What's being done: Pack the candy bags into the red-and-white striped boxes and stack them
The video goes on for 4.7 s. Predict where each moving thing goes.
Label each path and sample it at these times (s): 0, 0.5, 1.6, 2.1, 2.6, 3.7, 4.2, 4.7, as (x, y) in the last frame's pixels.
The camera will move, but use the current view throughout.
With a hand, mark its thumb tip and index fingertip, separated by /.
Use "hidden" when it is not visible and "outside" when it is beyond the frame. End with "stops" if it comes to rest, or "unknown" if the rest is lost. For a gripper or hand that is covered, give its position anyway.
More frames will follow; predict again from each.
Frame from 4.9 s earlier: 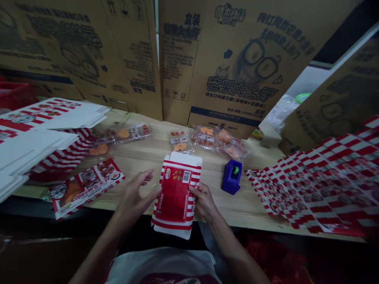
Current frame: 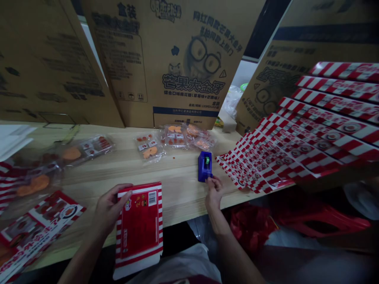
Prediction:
small red-and-white striped candy box: (140, 226) (130, 245) (134, 246) (130, 219) (133, 220) (125, 216) (128, 215) (136, 209)
clear candy bag: (149, 147) (149, 147) (149, 147) (146, 146) (138, 154) (166, 190) (166, 191) hidden
left hand: (133, 192)/(131, 186) (148, 197)/(148, 196) (147, 205)/(150, 203) (96, 226)/(87, 221) (141, 251)/(149, 199) (147, 222)/(136, 190) (151, 223)/(140, 192) (155, 210)/(128, 189)

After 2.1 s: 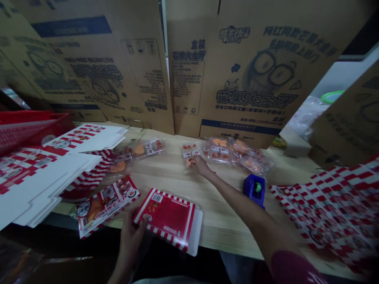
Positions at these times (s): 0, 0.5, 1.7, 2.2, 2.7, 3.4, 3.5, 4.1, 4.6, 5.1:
small red-and-white striped candy box: (169, 219) (170, 222) (165, 215) (167, 215) (176, 213) (191, 248) (190, 249) (189, 258) stops
clear candy bag: (191, 155) (183, 160) (206, 206) (204, 206) hidden hidden hidden hidden hidden hidden
left hand: (146, 214)/(140, 207) (173, 258)/(186, 207) (181, 230)/(177, 194) (185, 233)/(180, 197) (192, 222)/(172, 192) (181, 228)/(174, 204) (182, 231)/(177, 208) (178, 219)/(175, 217) (179, 221)/(182, 224) (181, 220)/(182, 224)
right hand: (191, 163)/(188, 163) (172, 164)/(172, 164) (191, 198)/(188, 198) (212, 194)/(209, 193) (200, 216)/(209, 219) (206, 220)/(205, 206) (205, 221)/(204, 209) (201, 219)/(201, 211) (199, 221)/(197, 222) (201, 219)/(200, 222)

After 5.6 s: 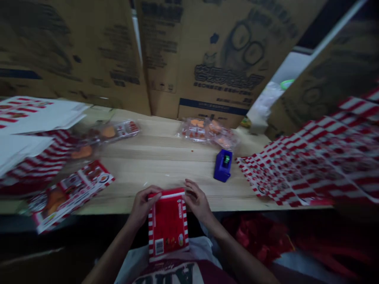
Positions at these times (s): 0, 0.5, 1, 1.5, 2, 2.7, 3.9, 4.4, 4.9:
small red-and-white striped candy box: (168, 224) (172, 220) (175, 222) (173, 224) (173, 229) (172, 227) (51, 195) (135, 177) (165, 193)
small striped candy box with window: (71, 195) (71, 195) (71, 195) (71, 195) (71, 195) (71, 195) (70, 203) hidden hidden
left hand: (161, 195)/(161, 196) (161, 192)/(161, 193) (164, 192)/(163, 195) (167, 191)/(166, 196) (171, 194)/(170, 198) (169, 218)/(170, 200) (44, 211)/(41, 208) unknown
right hand: (186, 194)/(186, 185) (220, 171)/(229, 169) unknown

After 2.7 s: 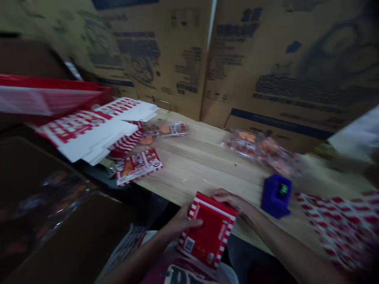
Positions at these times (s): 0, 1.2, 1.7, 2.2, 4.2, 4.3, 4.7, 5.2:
small red-and-white striped candy box: (207, 230) (129, 163) (185, 170) (204, 194) (196, 139) (196, 139) hidden hidden
small striped candy box with window: (139, 166) (134, 173) hidden hidden (198, 150) (198, 150) hidden hidden
large red-and-white striped carton: (95, 125) (95, 125) (95, 125) (95, 125) (93, 141) (95, 145) (147, 177) hidden
left hand: (201, 220)/(203, 204) (120, 173)/(117, 170) unknown
right hand: (211, 199)/(213, 202) (147, 158)/(150, 162) (189, 163)/(189, 163) (222, 186)/(220, 185) (145, 150)/(147, 158) (152, 157)/(156, 164) (231, 178)/(237, 194) unknown

